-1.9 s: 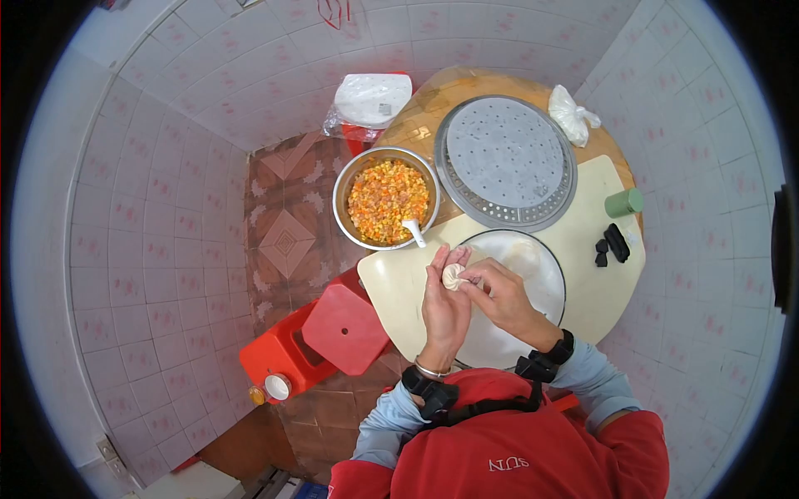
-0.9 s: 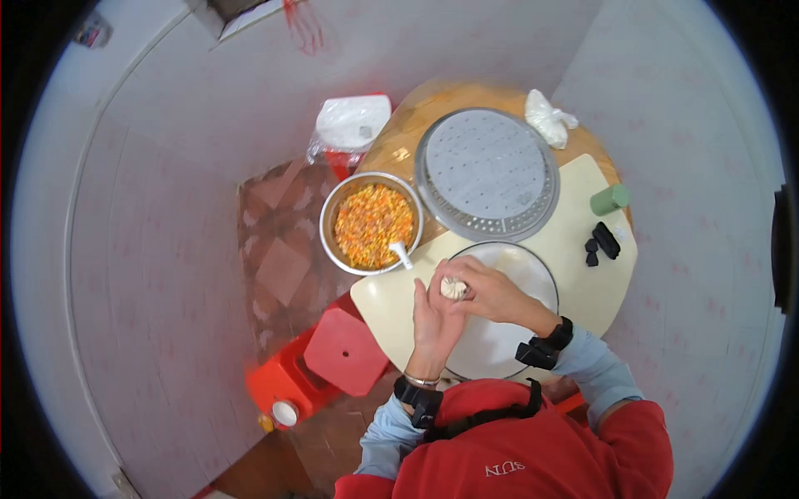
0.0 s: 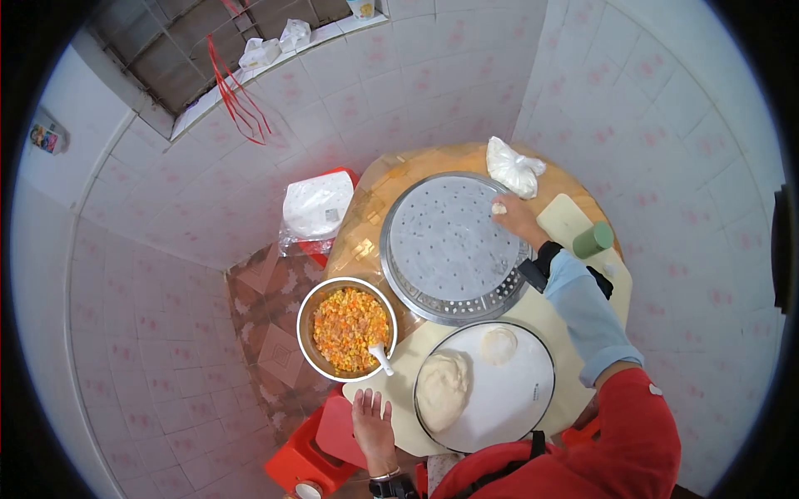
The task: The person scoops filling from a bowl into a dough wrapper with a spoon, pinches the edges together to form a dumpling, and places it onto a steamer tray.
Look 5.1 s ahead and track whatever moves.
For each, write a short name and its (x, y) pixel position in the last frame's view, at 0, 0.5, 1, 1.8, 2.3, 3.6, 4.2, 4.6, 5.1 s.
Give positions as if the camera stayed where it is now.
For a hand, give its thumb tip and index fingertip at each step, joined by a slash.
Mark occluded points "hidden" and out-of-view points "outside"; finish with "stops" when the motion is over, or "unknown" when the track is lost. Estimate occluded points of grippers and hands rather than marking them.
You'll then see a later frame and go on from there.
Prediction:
white dough wrapper / dumpling: (498, 346) (498, 346) (498, 346) (498, 346) (497, 346) (393, 418) (374, 416) stops
white soup spoon: (381, 358) (381, 358) (381, 358) (381, 358) (381, 358) (379, 360) (368, 330) stops
left hand: (356, 403)/(361, 390) (358, 392)/(363, 382) (350, 387)/(354, 377) (393, 408)/(400, 397) (412, 419)/(417, 407) (378, 422)/(383, 406) (359, 418)/(362, 406) unknown
right hand: (495, 217)/(496, 203) (493, 208)/(491, 190) (510, 213)/(510, 199) (514, 360)/(513, 348) (507, 350)/(514, 344) (395, 373)/(380, 366) (377, 335)/(373, 333) (373, 332)/(371, 331) (373, 321)/(373, 320)

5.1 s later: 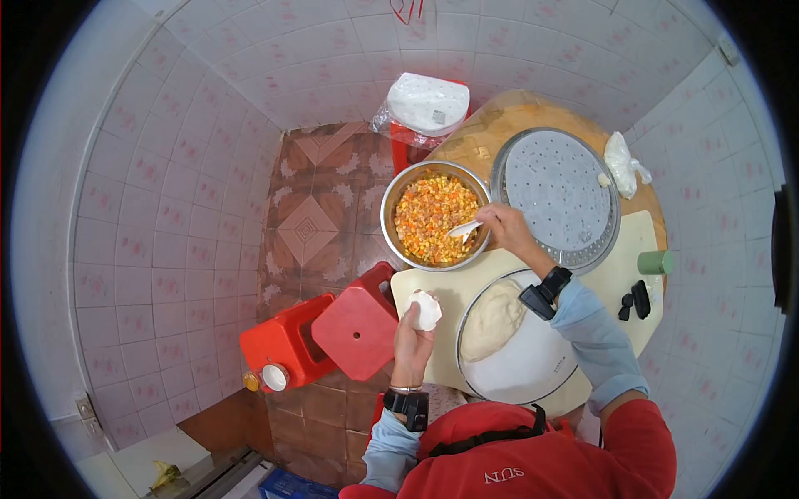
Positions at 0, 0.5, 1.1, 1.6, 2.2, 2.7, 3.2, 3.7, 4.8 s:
white dough wrapper / dumpling: (424, 309) (425, 294) (443, 275) (442, 280) (439, 285) (477, 306) (487, 316) (491, 323) (502, 317)
white soup spoon: (468, 227) (471, 222) (451, 262) (461, 260) (466, 224) (472, 232) stops
left hand: (413, 304)/(420, 292) (409, 288)/(420, 276) (422, 270)/(436, 254) (427, 275)/(438, 261) (425, 280)/(435, 264) (468, 294)/(477, 281) (480, 308)/(486, 296) (487, 308)/(484, 301) (495, 306)/(499, 298)
right hand: (484, 216)/(480, 216) (490, 207)/(484, 211) (472, 265)/(474, 260) (492, 248)/(490, 246) (492, 219)/(487, 217) (494, 283)/(491, 278) (496, 300)/(495, 298) (496, 309)/(498, 305) (507, 305)/(507, 295)

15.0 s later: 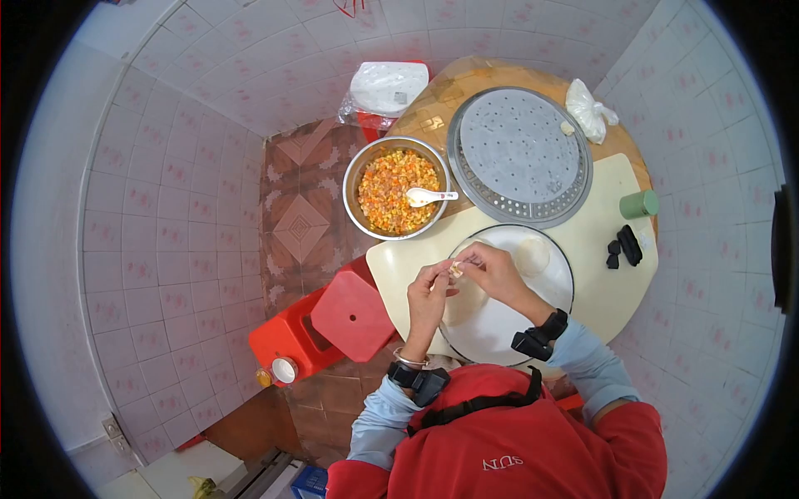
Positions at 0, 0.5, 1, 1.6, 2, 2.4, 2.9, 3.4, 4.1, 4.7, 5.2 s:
white dough wrapper / dumpling: (456, 271) (457, 272) (457, 272) (452, 272) (451, 271) (452, 271) (451, 269) (435, 291) (425, 299) stops
left hand: (444, 271)/(448, 262) (452, 272)/(451, 266) (456, 281)/(452, 269) (448, 278)/(445, 270) (447, 278)/(444, 270) (448, 280)/(449, 269) (442, 276)/(436, 257) (410, 262)/(449, 239) (395, 276)/(432, 247) stops
right hand: (462, 265)/(463, 260) (462, 268)/(462, 264) (462, 266)/(460, 263) (462, 271)/(455, 267) (457, 276)/(454, 268) (458, 272)/(458, 263) (460, 274)/(460, 264) (459, 299)/(452, 289) (451, 307)/(441, 297) (447, 308)/(447, 300) (448, 319)/(447, 307)

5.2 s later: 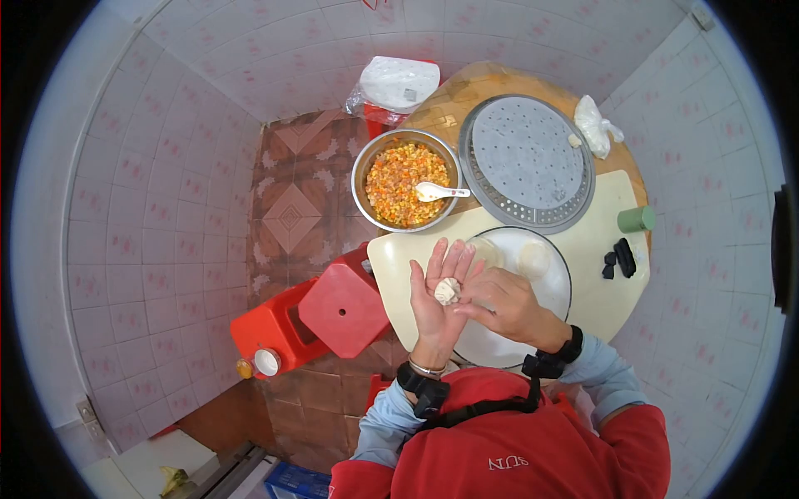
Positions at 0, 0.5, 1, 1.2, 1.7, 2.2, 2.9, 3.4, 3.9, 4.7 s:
white dough wrapper / dumpling: (447, 292) (454, 282) (478, 266) (504, 240) (583, 159) stops
left hand: (411, 262)/(443, 239) (414, 255)/(446, 226) (437, 238)/(471, 218) (449, 231)/(478, 213) (395, 242)/(414, 227) (397, 231)/(412, 221) (433, 249)/(448, 243) (432, 273)/(445, 264) (449, 265)/(464, 257) (505, 282)/(503, 276)
right hand: (466, 312)/(467, 299) (460, 304)/(459, 265) (474, 281)/(476, 251) (497, 254)/(491, 235) (574, 158)/(581, 156) (575, 162)/(589, 156) (538, 281)/(544, 268) (538, 282)/(541, 271) (539, 278)/(541, 272) (542, 274)/(544, 270)

